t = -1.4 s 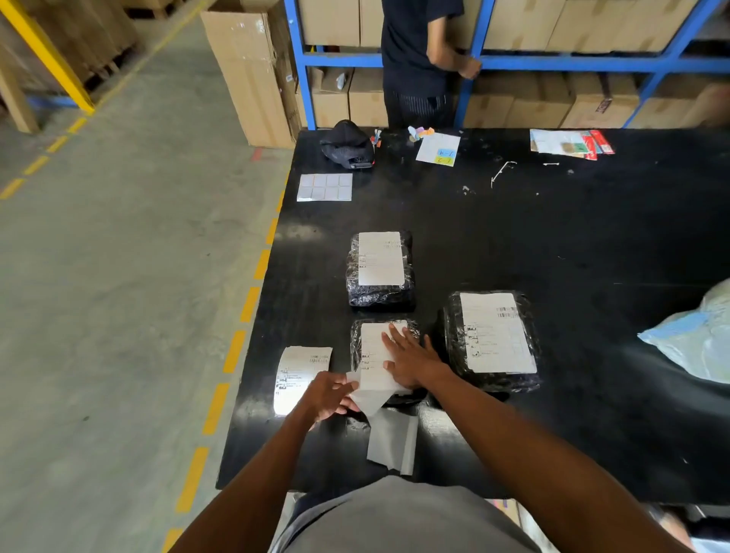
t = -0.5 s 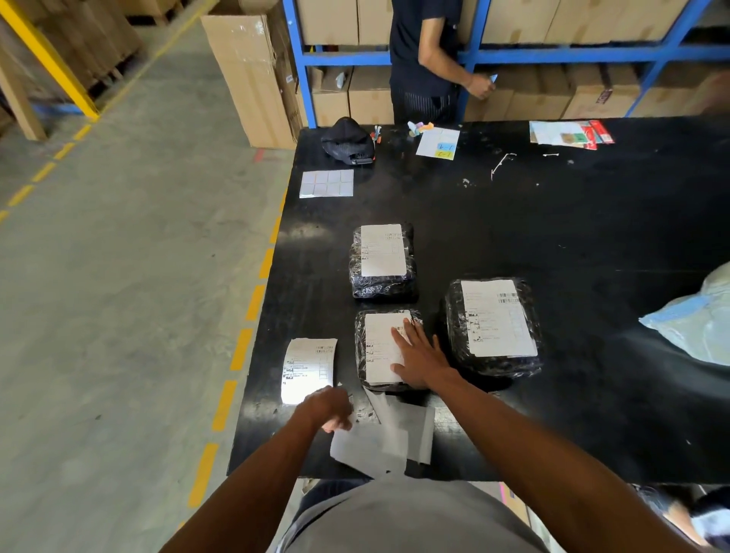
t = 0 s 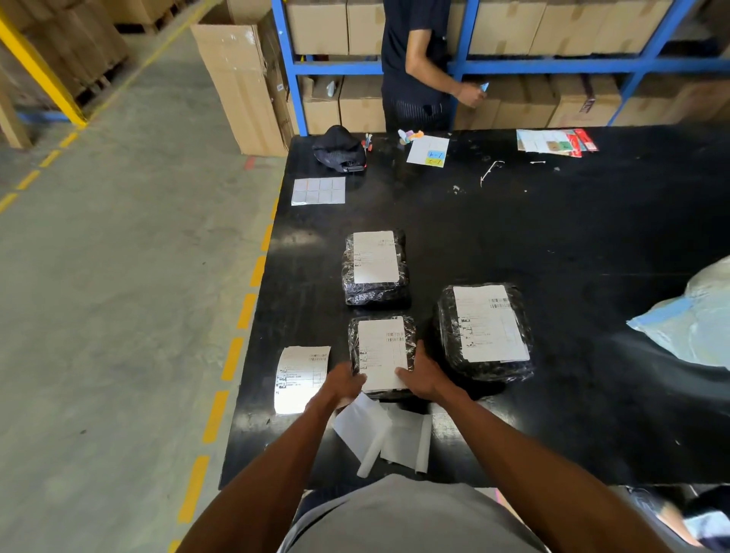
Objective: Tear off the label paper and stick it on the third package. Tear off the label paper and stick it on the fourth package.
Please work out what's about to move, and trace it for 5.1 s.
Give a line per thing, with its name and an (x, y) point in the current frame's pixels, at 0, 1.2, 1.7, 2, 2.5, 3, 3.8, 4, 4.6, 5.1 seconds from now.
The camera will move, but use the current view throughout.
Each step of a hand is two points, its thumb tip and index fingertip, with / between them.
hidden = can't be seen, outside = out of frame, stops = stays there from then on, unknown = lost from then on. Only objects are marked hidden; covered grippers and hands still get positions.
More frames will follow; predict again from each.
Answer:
black plastic-wrapped package: (382, 356) (375, 247) stops
white shipping label: (382, 355) (374, 242) stops
white shipping label: (301, 379) (301, 379) (301, 379) (301, 379) (301, 379) (298, 377) (311, 345) (344, 330) (462, 320) (466, 320)
left hand: (363, 378)/(365, 375) (344, 262)/(353, 265) (355, 250)/(345, 250) (353, 248)/(344, 247) (313, 306)/(309, 288) (292, 395)/(286, 351) (312, 341)/(305, 316) (342, 328)/(325, 284) (477, 315)/(466, 292) (483, 313)/(472, 290)
right hand: (397, 370)/(424, 340) (393, 251)/(401, 242) (390, 250)/(411, 231) (387, 251)/(410, 230) (356, 278)/(360, 269) (308, 397)/(316, 347) (333, 364)/(326, 341) (363, 335)/(382, 291) (504, 290)/(503, 296) (510, 287)/(507, 294)

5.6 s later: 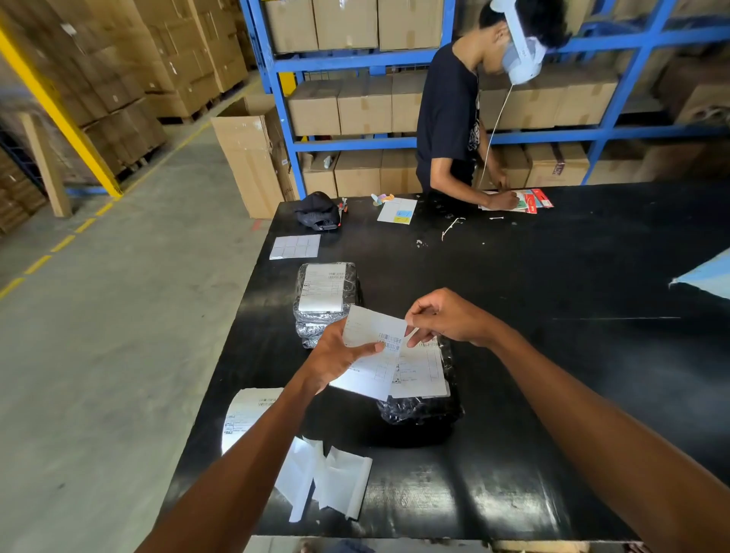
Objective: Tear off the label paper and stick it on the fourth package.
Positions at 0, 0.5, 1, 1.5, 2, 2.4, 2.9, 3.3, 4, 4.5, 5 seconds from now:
white shipping label: (368, 352) (386, 333) (430, 343) (416, 310) (419, 327) (414, 350) (415, 358) (415, 359) (415, 359) (413, 361) (411, 364)
left hand: (386, 345)/(378, 324) (387, 326)/(369, 321) (397, 314)/(401, 322) (391, 309)/(396, 315) (412, 294)/(412, 297) (394, 344)/(390, 338) (390, 341)/(386, 355) (392, 343)/(383, 354) (389, 345)/(379, 354) (386, 343)/(380, 357) (377, 395)/(378, 405)
right hand: (407, 322)/(410, 330) (407, 319)/(409, 327) (411, 314)/(412, 321) (424, 303)/(415, 302) (412, 331)/(408, 336) (420, 349)/(412, 345) (438, 344)/(449, 357) (439, 348)/(450, 356) (429, 342)/(436, 345) (410, 340)/(403, 323) (403, 359)/(403, 328)

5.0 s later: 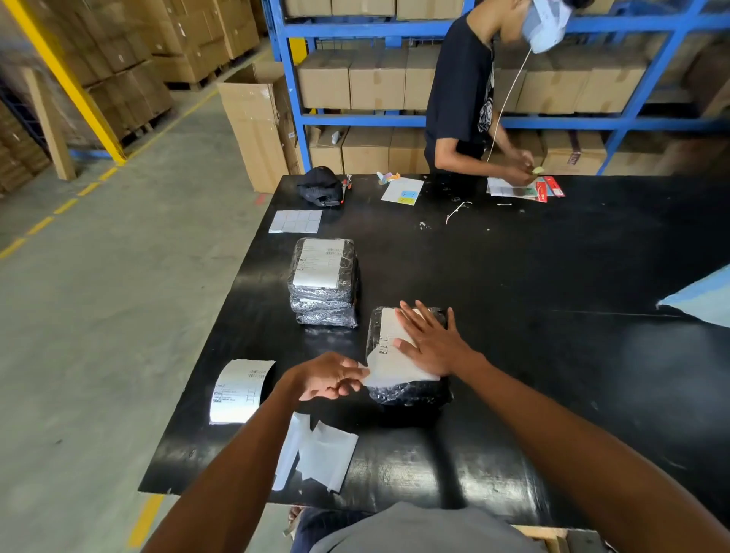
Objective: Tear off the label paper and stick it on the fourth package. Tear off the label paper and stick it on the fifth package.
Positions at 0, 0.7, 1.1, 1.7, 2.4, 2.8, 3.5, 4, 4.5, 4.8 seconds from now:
black plastic-wrapped package: (407, 352) (407, 352) (406, 348) (401, 267) (399, 290) stops
white shipping label: (403, 345) (405, 343) (406, 341) (402, 262) (399, 285) stops
white shipping label: (240, 391) (240, 391) (240, 391) (240, 391) (240, 391) (240, 391) (240, 391) (243, 391) (249, 392) (250, 374)
translucent label backing paper: (379, 374) (350, 462) (361, 456) stops
left hand: (366, 374)/(367, 383) (335, 433)/(323, 432) (393, 347)/(386, 344) (377, 263)/(374, 262) (378, 290)/(370, 281) (375, 293)/(369, 287) (284, 334)/(294, 329) (217, 400)/(230, 350) (226, 388)/(236, 366) (230, 376)/(238, 358)
right hand: (395, 339)/(397, 309) (399, 352)/(424, 314) (412, 342)/(436, 311) (414, 260)/(430, 238) (405, 289)/(422, 268) (407, 290)/(424, 269) (333, 294)/(332, 289) (238, 395)/(255, 353) (247, 398)/(261, 366) (250, 385)/(259, 366)

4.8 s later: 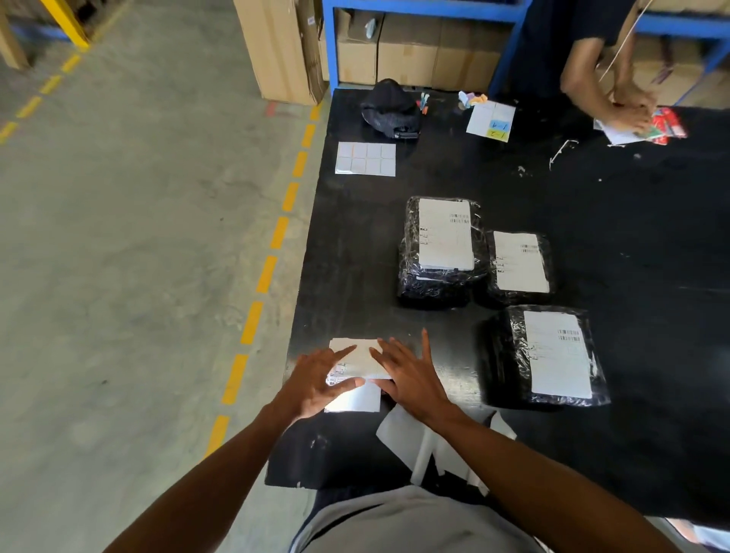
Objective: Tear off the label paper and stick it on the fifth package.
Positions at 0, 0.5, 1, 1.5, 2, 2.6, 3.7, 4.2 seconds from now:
white shipping label: (358, 359) (411, 322) (496, 325) (523, 322) (529, 311) (526, 309) (599, 334) (596, 331)
left hand: (360, 375)/(355, 348) (414, 320)/(390, 265) (521, 325)/(515, 293) (554, 322)/(540, 288) (563, 310)/(550, 277) (557, 307)/(543, 270) (591, 301)/(585, 291) (582, 289)/(583, 292)
right hand: (373, 379)/(374, 354) (449, 315)/(448, 290) (566, 314)/(562, 319) (600, 314)/(590, 317) (602, 299)/(594, 304) (600, 298)/(593, 303) (611, 291)/(602, 301) (608, 289)/(604, 298)

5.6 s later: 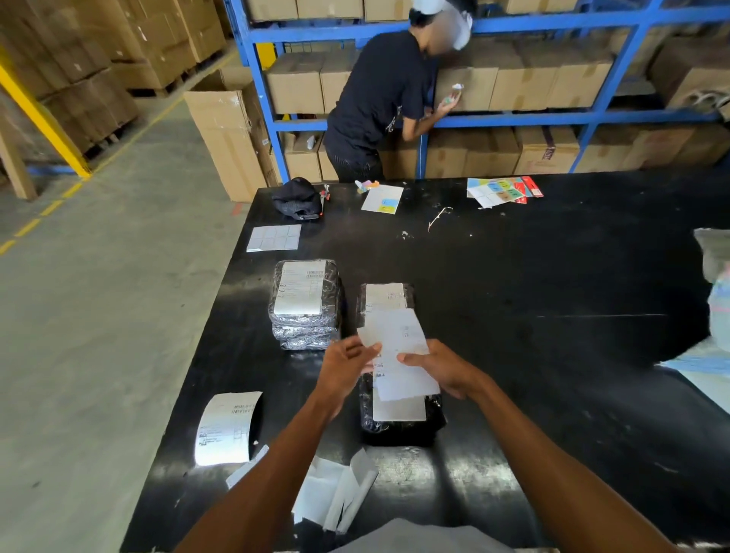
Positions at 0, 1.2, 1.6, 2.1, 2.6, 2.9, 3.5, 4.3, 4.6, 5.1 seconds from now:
black plastic-wrapped package: (400, 395) (400, 395) (400, 395) (400, 395) (400, 395) (400, 395) (397, 381) (385, 299) stops
white shipping label: (400, 353) (398, 379) (399, 381) (397, 382) (397, 381) (396, 382) (399, 378) (387, 296) stops
translucent label backing paper: hidden hidden hidden hidden (374, 450) (330, 486) (324, 473) stops
left hand: (379, 348)/(375, 342) (375, 366)/(366, 382) (375, 365)/(368, 384) (372, 366)/(369, 382) (352, 451)/(342, 459) (315, 461)/(308, 460) (377, 393)/(374, 398) (367, 306)/(358, 298) (371, 307)/(354, 296) (368, 315)/(349, 306)
right hand: (397, 358)/(387, 348) (425, 376)/(433, 386) (418, 366)/(424, 366) (387, 379)/(389, 349) (385, 388)/(391, 348) (380, 397)/(391, 348) (405, 381)/(435, 356) (391, 300)/(419, 281) stops

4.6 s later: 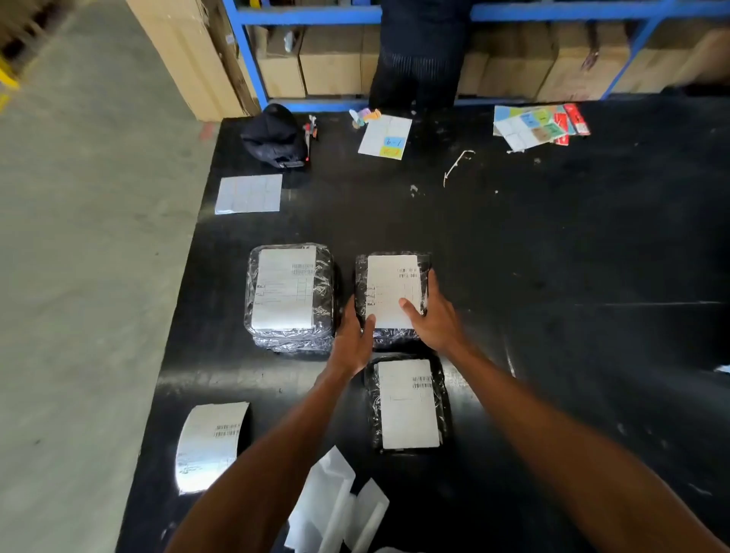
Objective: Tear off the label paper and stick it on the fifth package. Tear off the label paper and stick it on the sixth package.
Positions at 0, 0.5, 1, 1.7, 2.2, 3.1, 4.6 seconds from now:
white shipping label: (209, 446) (209, 446) (209, 446) (213, 446) (214, 433) (275, 418) (356, 391)
left hand: (377, 314)/(354, 294) (373, 326)/(349, 307) (262, 396)/(275, 378) (191, 480)/(187, 412) (193, 466)/(197, 431) (277, 420)/(276, 375) (368, 392)/(363, 352)
right hand: (400, 299)/(433, 268) (404, 300)/(438, 272) (329, 369)/(332, 358) (208, 483)/(224, 408) (223, 462)/(230, 436) (310, 398)/(315, 393) (412, 367)/(413, 371)

